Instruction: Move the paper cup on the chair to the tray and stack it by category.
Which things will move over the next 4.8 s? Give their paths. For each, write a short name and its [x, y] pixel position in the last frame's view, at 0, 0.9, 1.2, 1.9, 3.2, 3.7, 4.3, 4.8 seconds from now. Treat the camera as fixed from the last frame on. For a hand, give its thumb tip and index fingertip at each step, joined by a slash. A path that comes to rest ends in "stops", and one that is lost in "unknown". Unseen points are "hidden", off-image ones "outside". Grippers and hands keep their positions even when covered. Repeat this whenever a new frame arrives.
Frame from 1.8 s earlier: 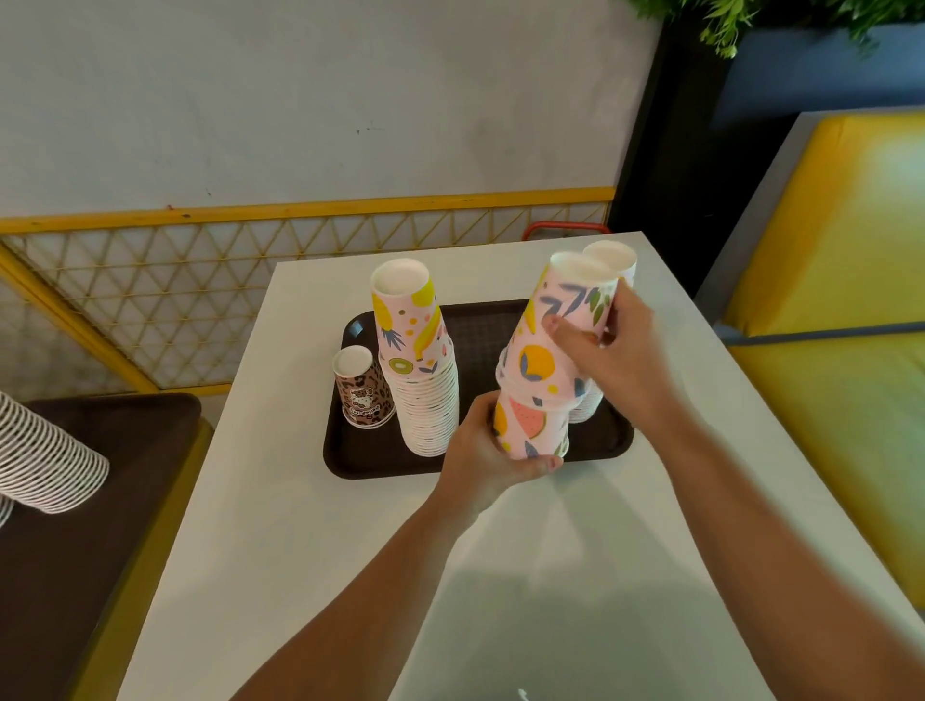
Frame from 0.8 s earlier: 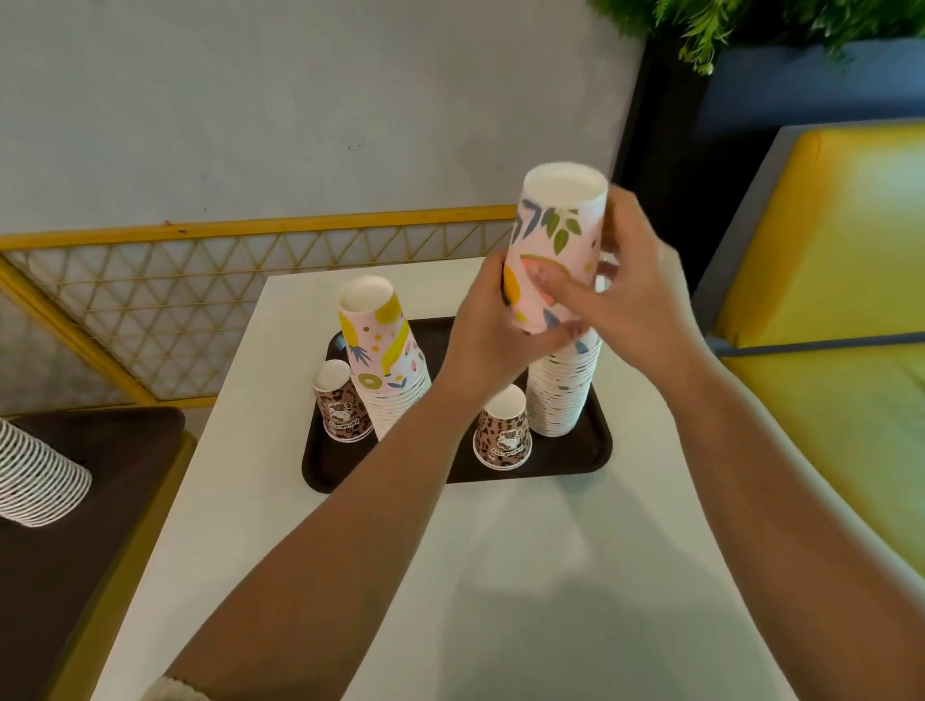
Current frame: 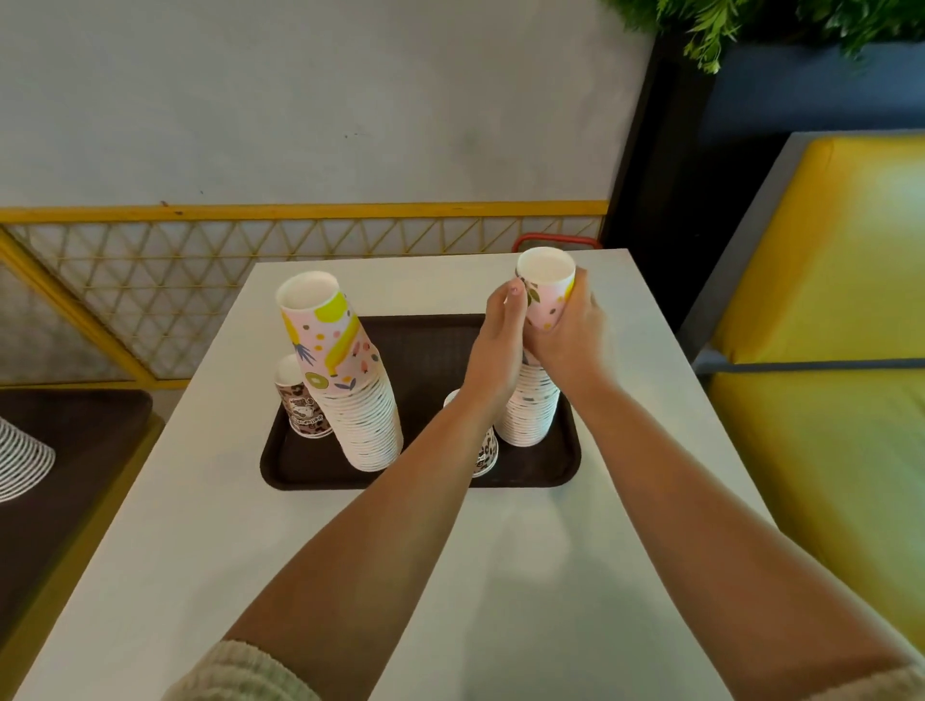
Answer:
pink watermelon-print paper cup: [542, 293] [483, 308] stops
stack of leopard-print paper cups: [19, 460] [19, 460] [19, 460] outside [159, 383] [330, 430] [397, 432] [394, 459]
left hand: [512, 283]/[525, 281] outside outside outside [132, 502]/[119, 433] [306, 550]/[294, 451] [381, 550]/[358, 460] [387, 546]/[365, 459]
right hand: [507, 306]/[557, 266] [112, 256]/[126, 178] outside outside outside [145, 423]/[192, 337] [298, 400]/[343, 343] [342, 332]/[400, 300]

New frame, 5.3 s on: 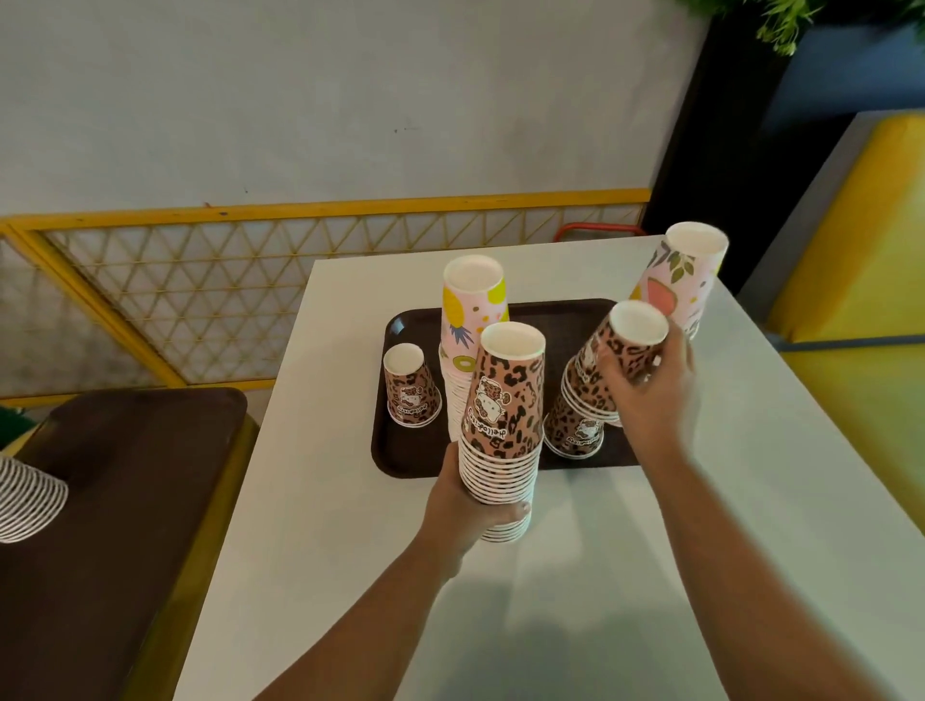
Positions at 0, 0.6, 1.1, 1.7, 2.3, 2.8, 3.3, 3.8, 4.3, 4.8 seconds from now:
stack of leopard-print paper cups: [503, 428] [515, 425] [540, 430] [521, 434] [535, 434] [527, 442] [529, 433] [535, 434] [526, 442] [520, 433]
left hand: [536, 514]/[491, 432] [544, 513]/[501, 437] [556, 522]/[519, 450] [549, 516]/[502, 440] [557, 513]/[516, 440] [554, 515]/[512, 443] [554, 505]/[512, 440] [558, 509]/[514, 434] [553, 509]/[510, 440] [550, 499]/[504, 430]
right hand: [599, 348]/[652, 315] [529, 360]/[556, 314] [538, 361]/[568, 317] [586, 358]/[638, 316] [524, 389]/[549, 333] [634, 277]/[655, 248] [581, 351]/[632, 301] [524, 394]/[553, 349] [636, 282]/[679, 247] [558, 361]/[591, 316]

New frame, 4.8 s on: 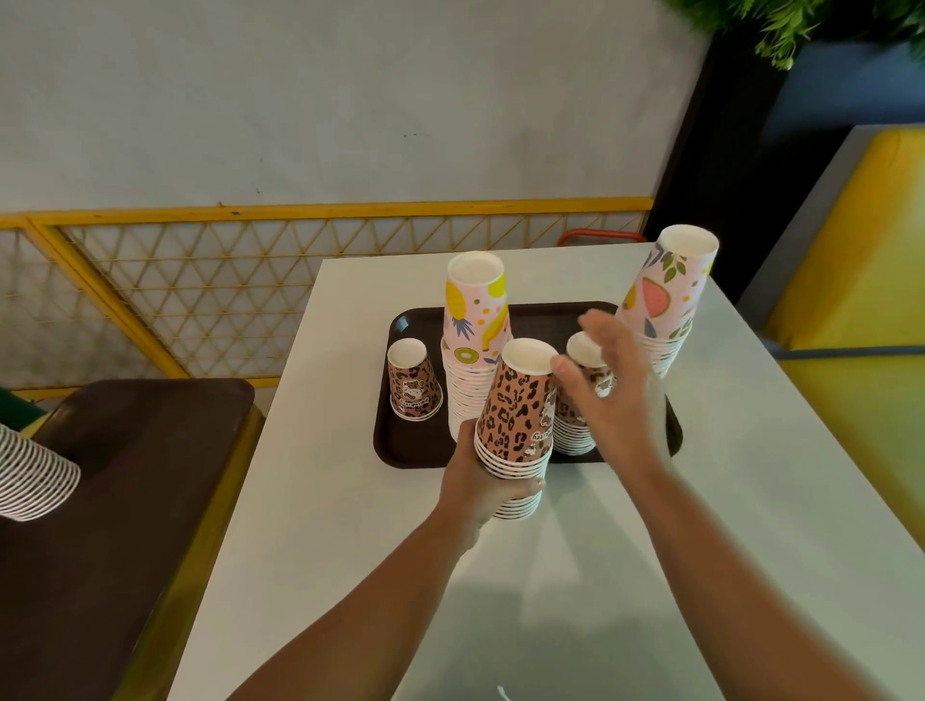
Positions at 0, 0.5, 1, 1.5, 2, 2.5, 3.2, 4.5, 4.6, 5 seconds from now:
stack of leopard-print paper cups: [517, 425] [531, 437] [526, 430] [532, 424] [530, 442] [533, 431] [546, 430] [559, 425] [567, 424] [564, 448]
left hand: [544, 488]/[502, 421] [554, 493]/[513, 423] [552, 486]/[511, 420] [558, 483]/[515, 416] [559, 486]/[518, 425] [562, 484]/[520, 422] [567, 496]/[529, 424] [581, 480]/[543, 418] [586, 479]/[553, 413] [594, 491]/[550, 417]
right hand: [553, 352]/[586, 312] [528, 383]/[560, 341] [599, 304]/[652, 262] [520, 390]/[563, 334] [567, 322]/[601, 287] [580, 317]/[629, 277] [530, 393]/[566, 349] [542, 398]/[587, 343] [534, 415]/[582, 354] [564, 365]/[603, 315]

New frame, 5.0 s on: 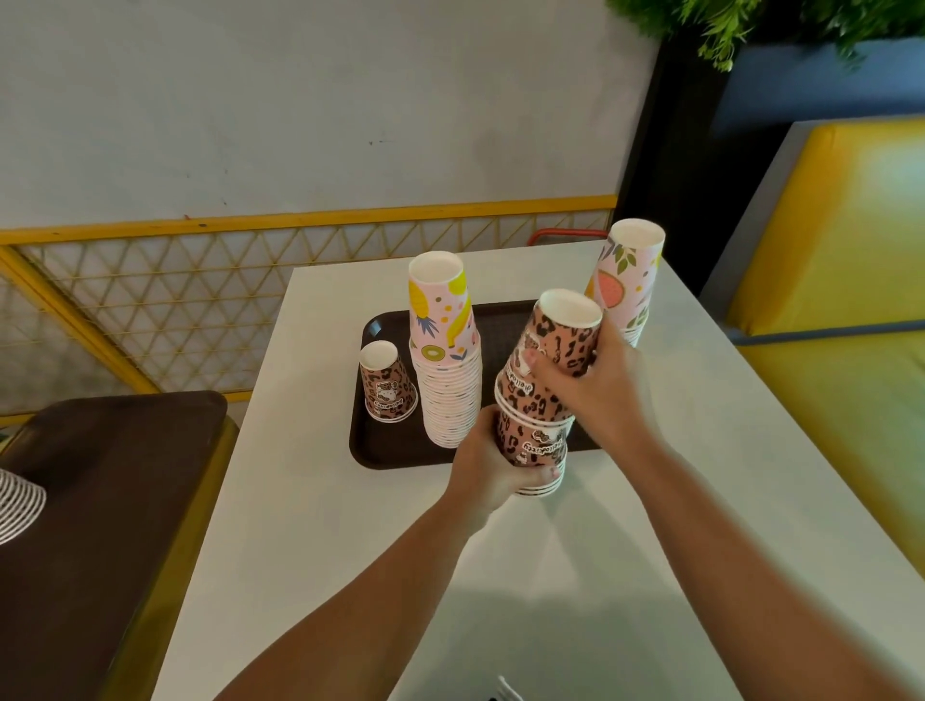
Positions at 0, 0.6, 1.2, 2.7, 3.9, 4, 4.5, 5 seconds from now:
stack of leopard-print paper cups: [532, 438] [516, 420] [532, 407] [567, 333] [553, 333] stops
left hand: [562, 476]/[519, 409] [541, 473]/[499, 409] [560, 461]/[524, 399] [591, 396]/[543, 324] [489, 322]/[484, 312] [450, 323]/[448, 318] outside outside
right hand: [524, 356]/[560, 307] [533, 298]/[583, 256] [503, 411]/[547, 351] [533, 358]/[579, 283] [525, 303]/[587, 245] [499, 294]/[550, 240] [61, 412]/[61, 349] outside

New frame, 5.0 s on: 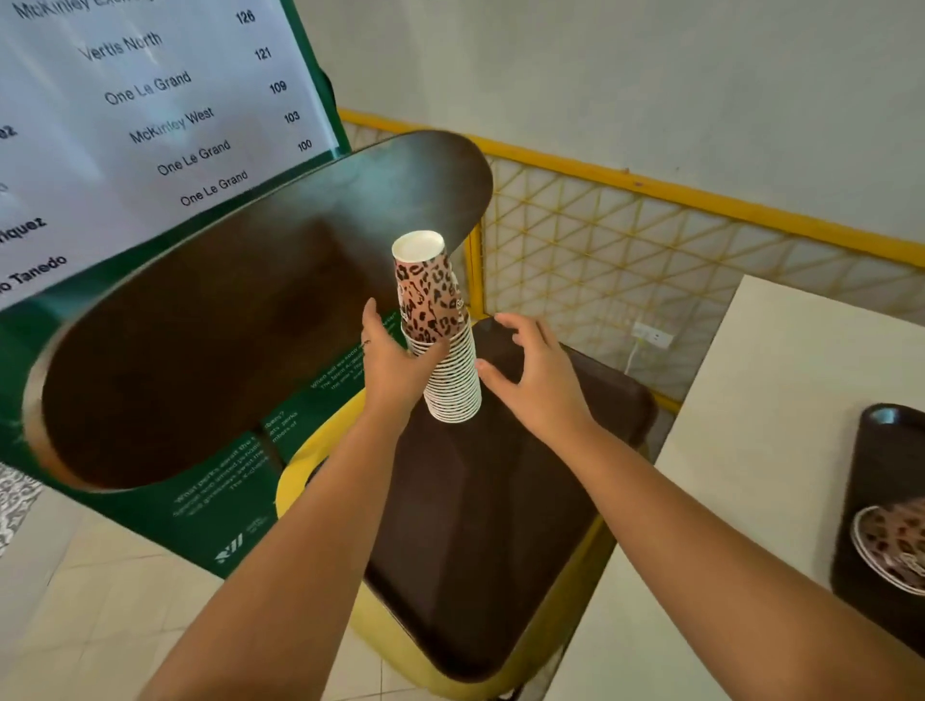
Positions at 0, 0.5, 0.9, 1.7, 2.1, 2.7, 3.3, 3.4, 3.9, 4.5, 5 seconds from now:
stack of leopard-print paper cups: [437, 327] [450, 323] [486, 331] [727, 402] outside outside outside outside [833, 487] [853, 492] outside
left hand: [446, 338]/[373, 297] [470, 362]/[433, 307] [501, 407]/[454, 347] [718, 550]/[668, 425] outside/[865, 561] outside outside/[898, 563] outside/[880, 552] [882, 638]/[820, 511] [886, 631]/[825, 505] [916, 648]/[870, 527]
right hand: [476, 359]/[496, 312] [418, 314]/[461, 260] [450, 332]/[498, 282] [729, 446]/[830, 363] outside outside outside outside outside outside outside

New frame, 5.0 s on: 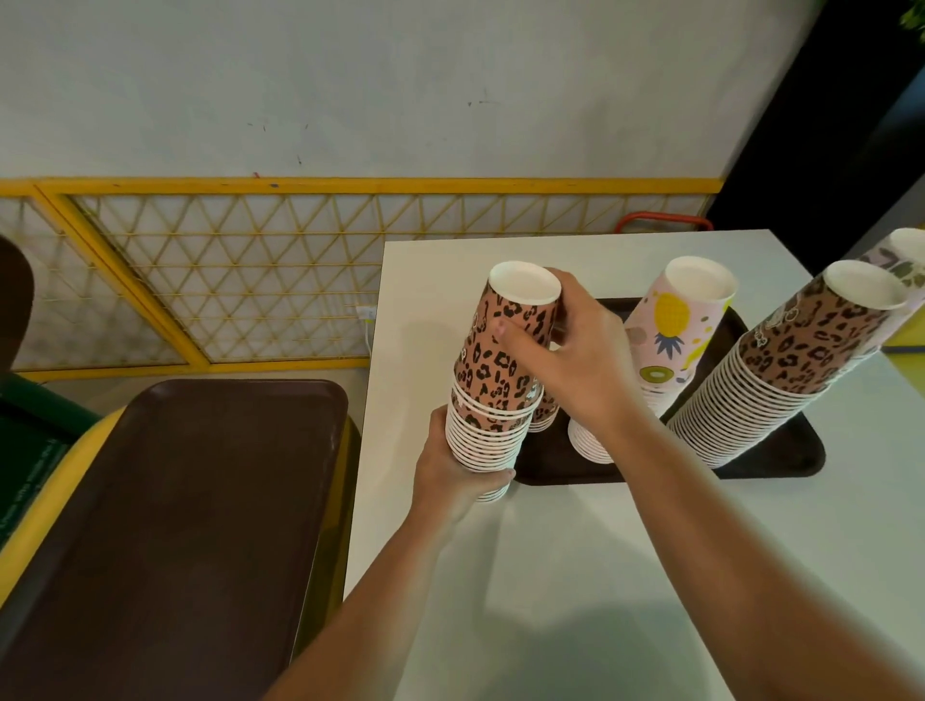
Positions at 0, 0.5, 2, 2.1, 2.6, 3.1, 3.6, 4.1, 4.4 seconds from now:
stack of leopard-print paper cups: [496, 390] [476, 392] [471, 389] [471, 387] [479, 386] [491, 387] [482, 405] [477, 395] [480, 392]
left hand: [519, 479]/[476, 413] [505, 474]/[457, 410] [502, 463]/[452, 398] [501, 461]/[452, 398] [507, 459]/[458, 394] stops
right hand: [490, 320]/[516, 268] [572, 228]/[632, 191] [596, 195]/[641, 174] [563, 237]/[617, 203] [533, 305]/[572, 269] [478, 334]/[508, 291] [596, 207]/[621, 187] [533, 301]/[575, 271] [528, 311]/[571, 275]

